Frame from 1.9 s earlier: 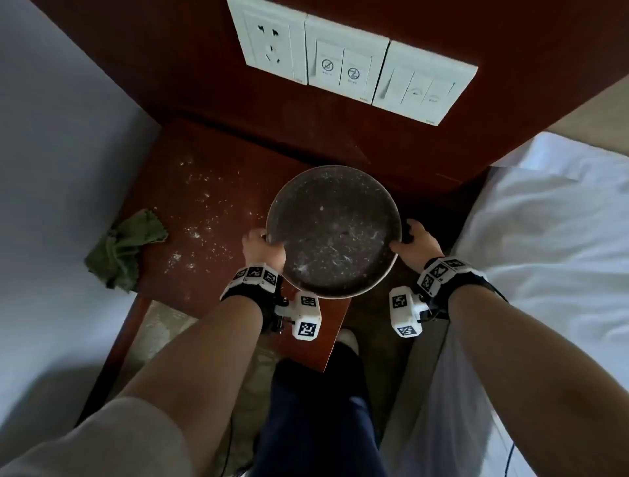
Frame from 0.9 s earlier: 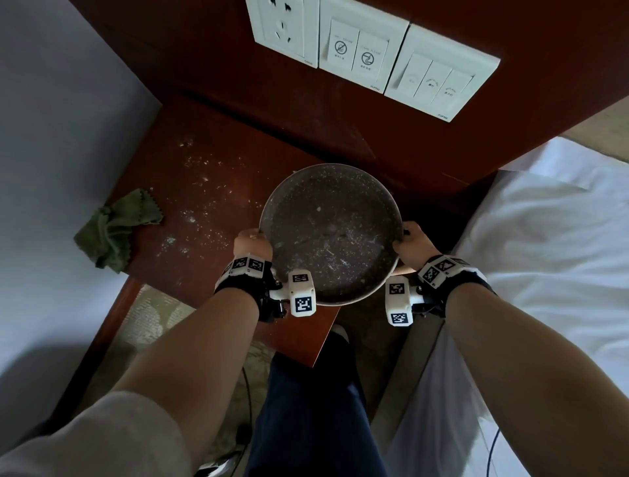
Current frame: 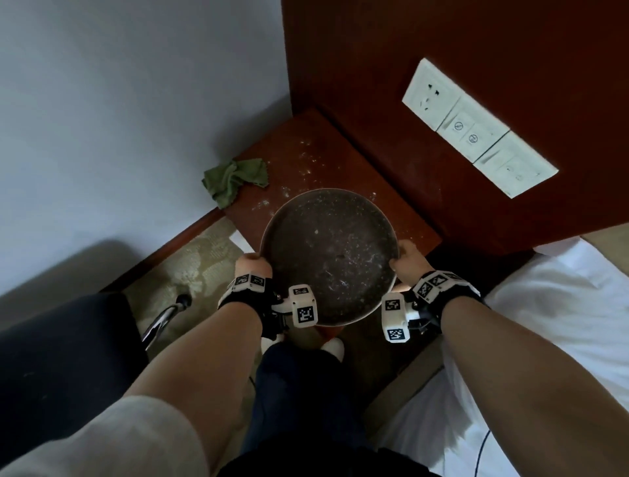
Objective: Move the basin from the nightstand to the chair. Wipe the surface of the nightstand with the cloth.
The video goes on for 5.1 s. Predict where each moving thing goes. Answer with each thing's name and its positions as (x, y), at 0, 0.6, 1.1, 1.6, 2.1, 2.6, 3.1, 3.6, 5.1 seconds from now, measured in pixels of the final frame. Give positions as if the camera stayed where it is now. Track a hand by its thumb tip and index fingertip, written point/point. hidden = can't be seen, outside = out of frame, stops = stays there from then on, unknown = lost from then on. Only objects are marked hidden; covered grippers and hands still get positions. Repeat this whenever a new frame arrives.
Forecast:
round brown basin: (329, 257) (240, 283) (130, 324) (37, 383) (9, 411) (28, 405) (31, 403) (15, 383) (15, 383)
left hand: (259, 260)/(260, 255) (162, 310)/(169, 306) (49, 374)/(61, 364) outside outside outside outside (18, 401)/(20, 399) (190, 178)/(190, 182)
right hand: (391, 264)/(389, 248) (293, 269)/(292, 254) (163, 299)/(170, 282) (75, 342)/(71, 332) (45, 370)/(40, 362) (62, 363)/(62, 355) (58, 361)/(68, 341) (96, 331)/(106, 319) (246, 178)/(257, 164)

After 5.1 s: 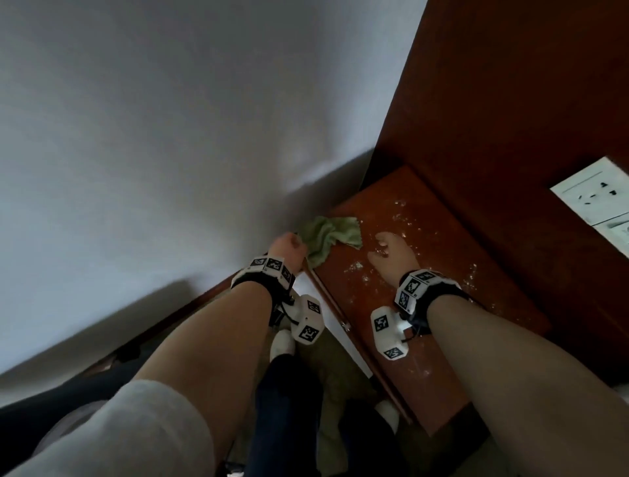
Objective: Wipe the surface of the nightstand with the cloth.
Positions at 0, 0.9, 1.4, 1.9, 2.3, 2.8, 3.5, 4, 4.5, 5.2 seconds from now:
green cloth: (329, 237) (329, 241) (337, 246) (336, 252) (356, 241) (363, 247) (336, 274) (350, 277) (369, 247) (388, 201)
left hand: (306, 245)/(301, 247) (301, 220)/(303, 218) (306, 235)/(306, 234) (303, 234)/(312, 227) (319, 230)/(327, 217) (324, 236)/(332, 226) (323, 236)/(332, 224) (337, 230)/(345, 217) (350, 218)/(357, 206) (358, 207)/(363, 193)
right hand: (369, 252)/(376, 235) (315, 231)/(326, 214) (308, 242)/(317, 229) (313, 256)/(316, 256) (332, 238)/(335, 223) (338, 238)/(346, 224) (325, 287)/(322, 284) (357, 302)/(342, 287) (364, 247)/(351, 233) (376, 201)/(371, 187)

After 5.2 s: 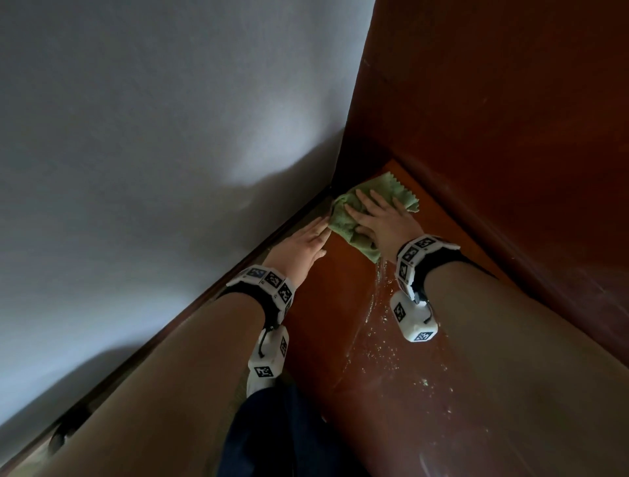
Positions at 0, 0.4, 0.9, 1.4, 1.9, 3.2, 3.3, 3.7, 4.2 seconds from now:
green cloth: (371, 211) (384, 191) (414, 204) (391, 236) (366, 276) (424, 223) (436, 227) (455, 250) (425, 281)
left hand: (325, 245)/(332, 219) (329, 243)/(335, 217) (332, 242)/(339, 217) (334, 243)/(340, 220) (330, 251)/(340, 229) (359, 236)/(363, 212) (359, 237)/(364, 213) (360, 248)/(364, 223) (346, 274)/(354, 248)
right hand: (354, 228)/(345, 203) (367, 197)/(364, 173) (399, 205)/(410, 182) (362, 244)/(370, 216) (355, 307)/(343, 277) (398, 230)/(414, 202) (408, 232)/(428, 205) (420, 248)/(448, 228) (390, 281)/(418, 258)

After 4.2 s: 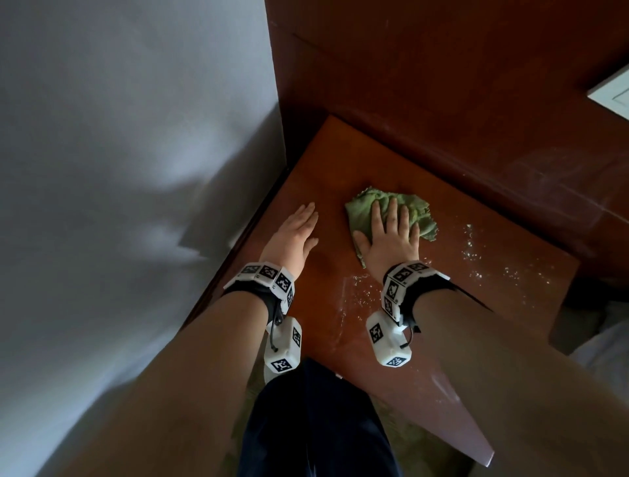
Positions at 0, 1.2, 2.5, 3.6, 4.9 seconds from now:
green cloth: (389, 219) (320, 306) (353, 303) (432, 209) (454, 233)
left hand: (316, 236)/(317, 210) (282, 275)/(287, 249) (302, 274)/(291, 249) (362, 236)/(338, 206) (365, 245)/(340, 207)
right hand: (357, 230)/(377, 201) (302, 344)/(297, 303) (369, 339)/(347, 319) (416, 236)/(403, 205) (424, 245)/(435, 216)

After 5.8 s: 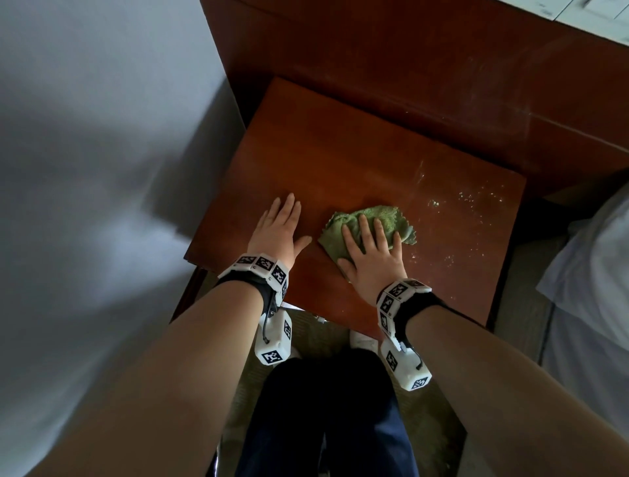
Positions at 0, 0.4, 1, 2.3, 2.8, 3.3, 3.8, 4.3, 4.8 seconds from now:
green cloth: (366, 232) (350, 263) (344, 288) (384, 243) (412, 188) (435, 162) (460, 165) (464, 189) (442, 239)
left hand: (309, 233)/(297, 199) (307, 241)/(298, 210) (306, 254)/(296, 225) (335, 239)/(314, 212) (351, 213)/(328, 188) (374, 204)/(354, 177) (381, 211)/(359, 184) (384, 232)/(363, 203) (376, 261)/(362, 230)
right hand: (339, 256)/(344, 224) (327, 294)/(325, 258) (340, 329)/(326, 302) (396, 271)/(365, 258) (409, 215)/(386, 195) (423, 181)/(409, 156) (443, 181)/(438, 155) (442, 208)/(440, 180) (420, 260)/(417, 230)

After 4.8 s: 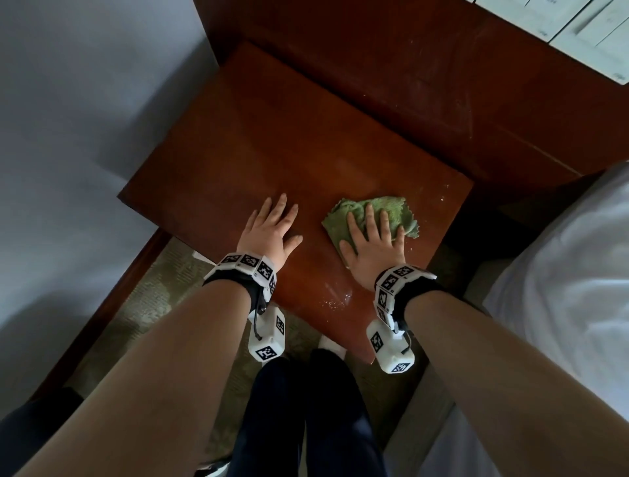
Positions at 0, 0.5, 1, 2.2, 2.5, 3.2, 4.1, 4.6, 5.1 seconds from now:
green cloth: (370, 223) (331, 257) (310, 286) (420, 184) (444, 180) (416, 241) (363, 315) (316, 285) (320, 296)
left hand: (300, 233)/(296, 202) (290, 241)/(294, 212) (289, 242)/(292, 216) (325, 225)/(311, 201) (325, 224)/(311, 201) (324, 247)/(316, 216) (306, 263)/(314, 234) (288, 251)/(295, 228) (327, 294)/(330, 247)
right hand: (342, 240)/(350, 212) (306, 282)/(307, 249) (305, 324)/(294, 303) (408, 210)/(395, 186) (424, 198)/(422, 171) (391, 258)/(402, 229) (325, 318)/(355, 296) (295, 279)/(316, 268) (349, 305)/(342, 281)

